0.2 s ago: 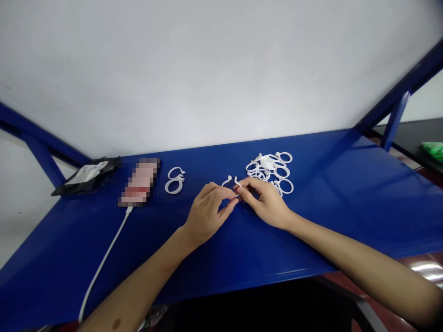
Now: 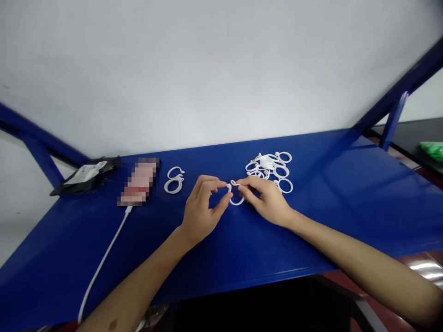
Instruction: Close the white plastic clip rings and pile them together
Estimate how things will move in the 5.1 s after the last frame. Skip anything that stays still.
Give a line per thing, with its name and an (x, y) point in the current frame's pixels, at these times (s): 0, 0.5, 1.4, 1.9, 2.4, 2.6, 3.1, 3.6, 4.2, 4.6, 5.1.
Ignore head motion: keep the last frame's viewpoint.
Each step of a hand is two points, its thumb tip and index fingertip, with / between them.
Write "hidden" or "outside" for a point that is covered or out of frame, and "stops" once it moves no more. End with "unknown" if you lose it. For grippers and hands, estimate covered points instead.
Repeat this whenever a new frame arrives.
white plastic clip ring: (236, 195) (238, 208) hidden hidden hidden hidden hidden hidden hidden hidden hidden
white plastic clip ring: (173, 185) (173, 185) (178, 181) (180, 179) (194, 186) (196, 185) (199, 182) (230, 193) (239, 204) (240, 212) (278, 174)
white plastic clip ring: (173, 188) (173, 188) (178, 183) (180, 180) (194, 189) (195, 188) (203, 189) stops
left hand: (228, 191)/(226, 185) (232, 192)/(228, 192) (187, 176)/(180, 173) (182, 177)/(185, 175) (196, 187)/(198, 182) (196, 186)/(200, 181) (196, 180)/(200, 178) (224, 183)/(218, 187) (235, 198)/(228, 194) (234, 198)/(225, 199) (201, 192)/(213, 188)
right hand: (240, 187)/(234, 186) (237, 200)/(234, 204) (273, 161)/(265, 163) (266, 165)/(263, 162) (233, 201)/(231, 198) (233, 203)/(230, 199) (231, 206)/(229, 203) (229, 206)/(229, 191) (238, 194)/(234, 195) (236, 206)/(233, 208) (267, 170)/(269, 169)

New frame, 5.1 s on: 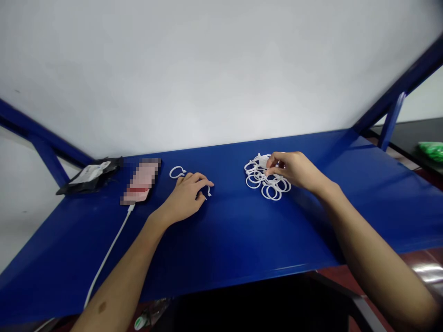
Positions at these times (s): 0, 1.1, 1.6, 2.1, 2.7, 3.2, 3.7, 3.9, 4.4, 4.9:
white plastic clip ring: (204, 191) (232, 199) (235, 213) (264, 168) hidden hidden hidden hidden hidden hidden
white plastic clip ring: (177, 172) (177, 172) (177, 172) (179, 173) (209, 181) (226, 198) (234, 207) (234, 212) (266, 167) hidden
left hand: (201, 191)/(213, 188) (227, 192)/(221, 198) (234, 198)/(226, 205) (186, 173)/(182, 168) (210, 185)/(210, 178) (227, 193)/(219, 193) (233, 199)/(220, 197) (234, 200)/(223, 200) (212, 184)/(209, 178) (208, 182)/(204, 176)
right hand: (266, 170)/(267, 169) (233, 193)/(233, 194) (234, 207)/(229, 212) (258, 165)/(252, 166) (255, 169)/(250, 164) (228, 216)/(229, 198) (233, 201)/(235, 203) (234, 205)/(233, 210) (263, 162)/(258, 162) (243, 182)/(240, 176)

